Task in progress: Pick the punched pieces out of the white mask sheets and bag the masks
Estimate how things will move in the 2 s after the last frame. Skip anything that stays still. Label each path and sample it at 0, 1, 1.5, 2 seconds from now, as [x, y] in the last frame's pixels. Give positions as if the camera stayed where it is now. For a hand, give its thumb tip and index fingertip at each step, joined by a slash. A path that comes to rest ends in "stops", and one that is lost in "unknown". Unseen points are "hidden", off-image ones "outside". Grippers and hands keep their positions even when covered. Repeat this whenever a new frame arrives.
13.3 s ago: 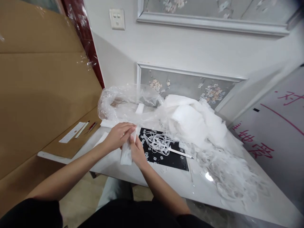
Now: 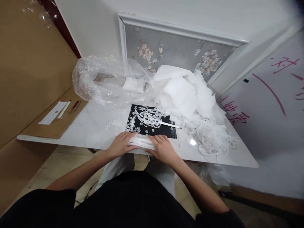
stack of white masks: [142, 142] [144, 142] [144, 130] [120, 109]
left hand: [138, 147]/[137, 133] [138, 145]/[141, 134] [136, 134]/[136, 133] [117, 113]/[117, 116]
right hand: [148, 150]/[148, 137] [150, 147]/[152, 131] [150, 125]/[159, 116] [125, 95]/[123, 98]

